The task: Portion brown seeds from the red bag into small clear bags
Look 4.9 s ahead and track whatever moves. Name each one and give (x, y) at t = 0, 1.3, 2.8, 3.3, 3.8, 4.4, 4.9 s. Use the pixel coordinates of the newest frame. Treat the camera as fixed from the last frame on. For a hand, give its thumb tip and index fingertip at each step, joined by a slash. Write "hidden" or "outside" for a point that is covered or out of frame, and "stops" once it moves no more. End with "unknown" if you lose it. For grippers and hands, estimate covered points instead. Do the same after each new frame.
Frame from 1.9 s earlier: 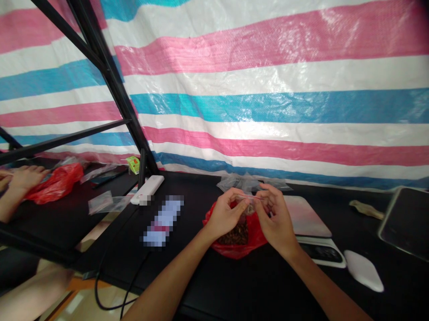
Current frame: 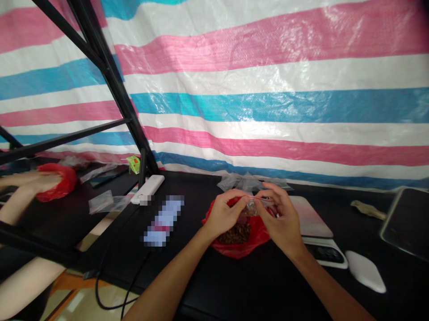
small clear zip bag: (251, 205) (208, 184) (206, 189) stops
small clear zip bag: hidden hidden (204, 201) (218, 242) (208, 237) (202, 232) (229, 216)
small clear scoop cup: (242, 218) (242, 218) (245, 214) (237, 224) (235, 221) (232, 215) (239, 211)
left hand: (251, 199)/(253, 200) (202, 177)/(199, 175) (218, 202)/(209, 196) (229, 238)/(219, 232) (220, 234)/(209, 225) (213, 229)/(200, 220) (237, 222)/(237, 207)
right hand: (255, 200)/(261, 184) (263, 196)/(259, 187) (251, 218)/(240, 215) (238, 230)/(230, 220) (235, 226)/(230, 216) (237, 218)/(233, 208) (245, 214)/(234, 203)

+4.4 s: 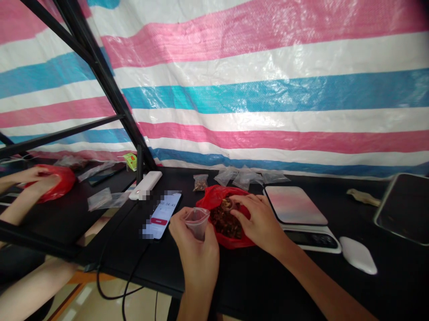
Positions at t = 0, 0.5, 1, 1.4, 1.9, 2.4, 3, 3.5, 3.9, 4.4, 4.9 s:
small clear zip bag: (198, 223) (225, 207) (224, 209) (201, 198) (206, 199) (206, 201) (206, 200) (211, 201) (219, 208) (220, 210) (219, 206)
small clear scoop cup: (228, 206) (234, 202) (229, 203) (233, 195) (234, 205) (233, 208) (234, 207) (235, 198) (226, 204) (226, 205) (238, 194)
left hand: (208, 220)/(195, 211) (233, 212)/(232, 199) (236, 215)/(227, 200) (210, 196)/(203, 187) (218, 203)/(204, 191) (220, 203)/(212, 195) (222, 202)/(217, 195) (216, 199)/(214, 192) (226, 212)/(223, 200) (231, 211)/(227, 200) (226, 206)/(223, 197)
right hand: (233, 209)/(229, 200) (240, 205)/(230, 195) (243, 208)/(227, 196) (238, 203)/(233, 191) (238, 209)/(234, 202) (235, 212)/(234, 206) (236, 211)/(232, 202) (238, 203)/(234, 193) (235, 210)/(223, 198) (244, 211)/(225, 197) (244, 202)/(237, 188)

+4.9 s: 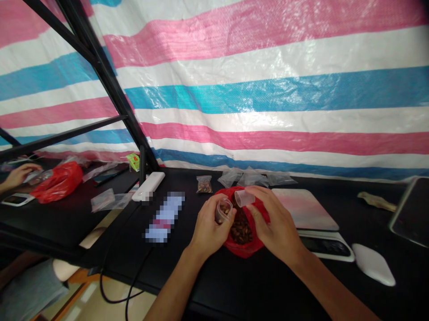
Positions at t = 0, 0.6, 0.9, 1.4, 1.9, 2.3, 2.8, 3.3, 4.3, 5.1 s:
small clear zip bag: (224, 210) (213, 240) (211, 227) (212, 230) (214, 236) (212, 236) (199, 227) (235, 210) (241, 199) (225, 185)
small clear scoop cup: (244, 197) (238, 213) (239, 216) (236, 215) (237, 219) (237, 220) (234, 214) (241, 203) (252, 195) (249, 194)
left hand: (232, 209)/(229, 200) (222, 235)/(212, 230) (222, 224)/(212, 220) (222, 224)/(214, 219) (223, 222)/(216, 218) (219, 218)/(210, 216) (213, 220)/(202, 215) (242, 214)/(239, 203) (254, 203)/(247, 193) (225, 199)/(230, 178)
right hand: (251, 206)/(243, 191) (246, 217)/(235, 209) (245, 221)/(238, 215) (242, 221)/(236, 214) (243, 222)/(234, 215) (243, 224)/(233, 216) (244, 216)/(234, 209) (251, 204)/(243, 194) (256, 201)/(256, 190) (258, 200)/(248, 191)

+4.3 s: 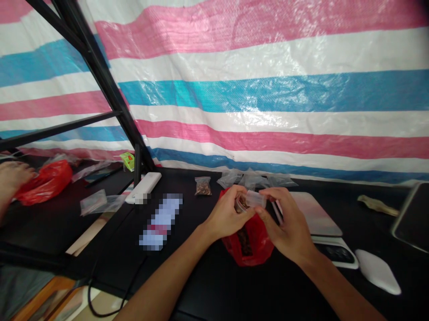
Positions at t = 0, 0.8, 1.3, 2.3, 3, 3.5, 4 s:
small clear zip bag: (242, 203) (226, 188) (225, 189) (223, 187) (258, 200) (309, 207) (308, 208)
small clear scoop cup: (255, 200) (251, 198) (252, 223) (246, 214) (248, 218) stops
red plastic bag of brown seeds: (246, 234) (241, 228) (246, 231) (246, 227) (255, 236) (255, 226) (251, 225)
left hand: (257, 208)/(249, 196) (225, 203)/(230, 181) (222, 202)/(231, 184) (230, 196)/(228, 176) (261, 228)/(252, 187) (237, 209)/(251, 189) (236, 199)/(243, 187)
right hand: (259, 205)/(259, 194) (260, 203)/(249, 194) (260, 224)/(250, 210) (254, 215)/(244, 205) (264, 202)/(266, 193) (307, 211)/(297, 198) (320, 215)/(300, 194)

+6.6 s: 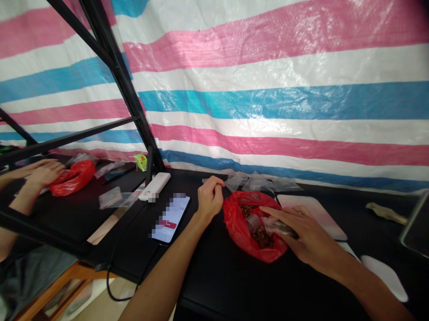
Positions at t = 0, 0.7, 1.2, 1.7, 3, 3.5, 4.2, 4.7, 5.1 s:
small clear zip bag: (279, 227) (284, 225) (302, 207) (302, 208) hidden (277, 223) (280, 227) (256, 208) (235, 193)
small clear scoop cup: (253, 221) (253, 221) (253, 221) (253, 221) (253, 221) (253, 221) (253, 221) (256, 217) (258, 214)
left hand: (216, 184)/(224, 188) (216, 184)/(224, 189) (217, 184)/(225, 189) (218, 185)/(226, 189) (218, 185)/(226, 189) (219, 186)/(227, 191) (221, 186)/(228, 191) (266, 226)/(267, 201) (241, 197)/(242, 194)
right hand: (273, 229)/(259, 209) (273, 227)/(263, 214) (297, 209)/(292, 194) (300, 205)/(300, 182) unknown

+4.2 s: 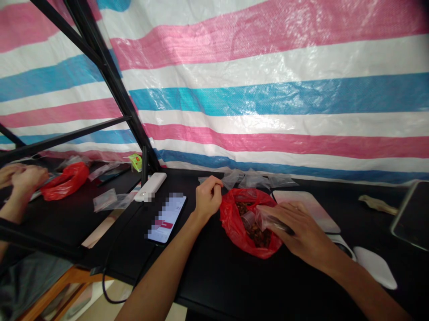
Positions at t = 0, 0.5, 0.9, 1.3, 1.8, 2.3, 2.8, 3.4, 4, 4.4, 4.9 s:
small clear zip bag: (275, 222) (251, 204) (231, 190) (237, 198) (233, 191) (241, 200) (234, 191) (232, 193) (243, 203) (238, 196) (246, 207)
small clear scoop cup: (249, 218) (252, 214) (254, 210) (256, 207) (247, 207) (250, 198) (259, 195) (248, 213) (252, 197) (263, 191) (256, 202)
left hand: (216, 184)/(224, 189) (261, 222)/(262, 197) (236, 195)/(237, 191) (237, 208)/(237, 202) (239, 200)/(237, 194) (249, 209)/(246, 202) (244, 193)/(238, 193) (241, 204)/(236, 195) (246, 209)/(246, 204) (247, 202)/(243, 197) (249, 214)/(247, 201)
right hand: (270, 224)/(257, 208) (250, 200)/(254, 186) (252, 220)/(245, 211) (255, 211)/(249, 204) (251, 210)/(245, 202) (257, 204)/(250, 192) (260, 202)/(256, 191) (247, 219)/(245, 209) (260, 204)/(253, 190) (262, 200)/(261, 187) (250, 214)/(250, 194)

